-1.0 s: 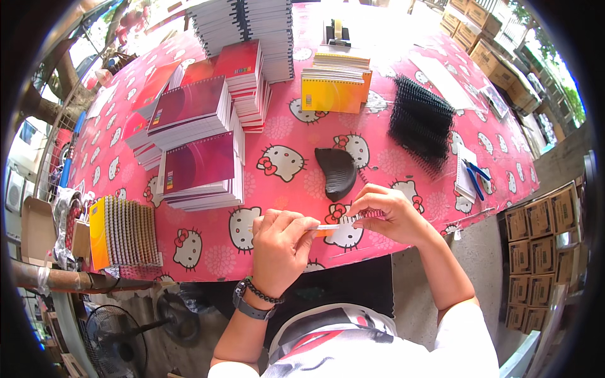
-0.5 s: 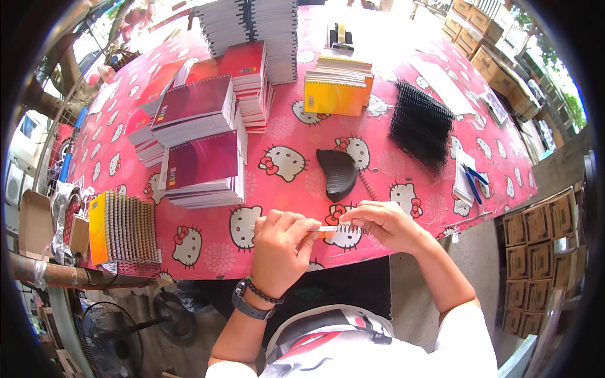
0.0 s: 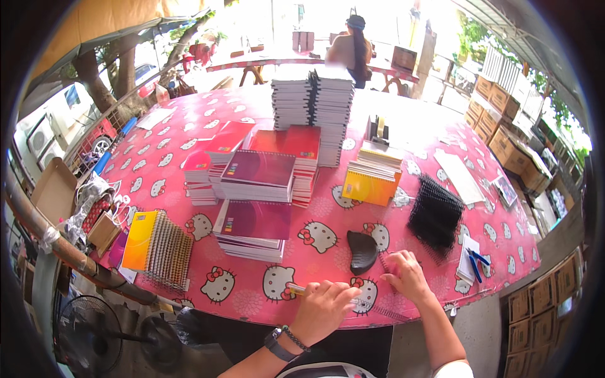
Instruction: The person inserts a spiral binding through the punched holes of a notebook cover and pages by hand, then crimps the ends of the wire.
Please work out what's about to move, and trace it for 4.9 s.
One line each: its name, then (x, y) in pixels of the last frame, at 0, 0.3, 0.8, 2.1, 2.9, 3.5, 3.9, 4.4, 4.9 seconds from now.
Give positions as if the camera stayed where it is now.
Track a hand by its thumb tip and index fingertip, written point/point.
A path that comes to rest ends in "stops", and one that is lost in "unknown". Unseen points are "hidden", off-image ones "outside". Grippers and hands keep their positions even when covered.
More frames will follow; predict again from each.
yellow-orange notebook: (323, 296) (320, 297) (320, 294) (320, 303) (326, 304) (328, 304) (325, 300) (325, 311) (307, 312)
black spiral binding coil: (383, 311) (382, 309) (379, 313) (369, 315) (343, 300) (335, 299) (328, 297) hidden hidden
black curved binding tool: (362, 251) (362, 251) (360, 254) (356, 302) (334, 276) (333, 265) (328, 258) stops
left hand: (352, 307)/(357, 296) (351, 309)/(356, 294) (350, 309)/(349, 300) (327, 307)/(320, 283) (300, 293)/(297, 280) (301, 292)/(300, 280) (307, 295)/(305, 285) (315, 297)/(309, 290) (298, 295)/(288, 291)
right hand: (383, 277)/(387, 262) (379, 262)/(375, 235) (359, 280)/(349, 248) (356, 307)/(341, 294) (341, 291)/(330, 279) (326, 292)/(326, 259) (309, 300)/(316, 285) (315, 298)/(323, 290) (299, 297)/(300, 288)

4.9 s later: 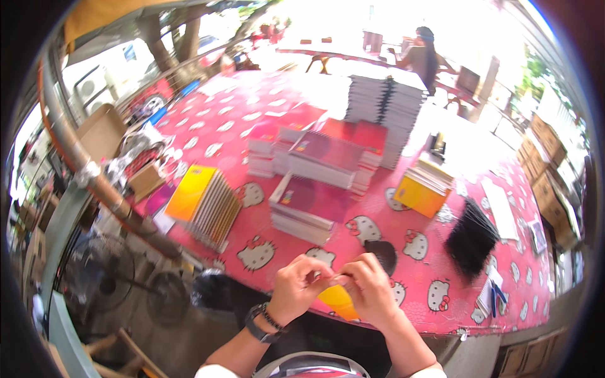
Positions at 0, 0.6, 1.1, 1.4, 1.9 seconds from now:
yellow-orange notebook: (338, 298) (176, 174) (186, 192) stops
black spiral binding coil: hidden (154, 180) (199, 196) stops
yellow-orange unbound notebook: (420, 197) (420, 197) (420, 197) (411, 195) (405, 231)
left hand: (337, 279)/(327, 273) (156, 201)/(159, 194) (163, 207)/(157, 198) (156, 215)/(147, 203) (323, 270)/(306, 246)
right hand: (337, 280)/(341, 272) (378, 266)/(392, 236) (411, 221)/(416, 204) (430, 200)/(432, 190) (427, 244)/(431, 239)

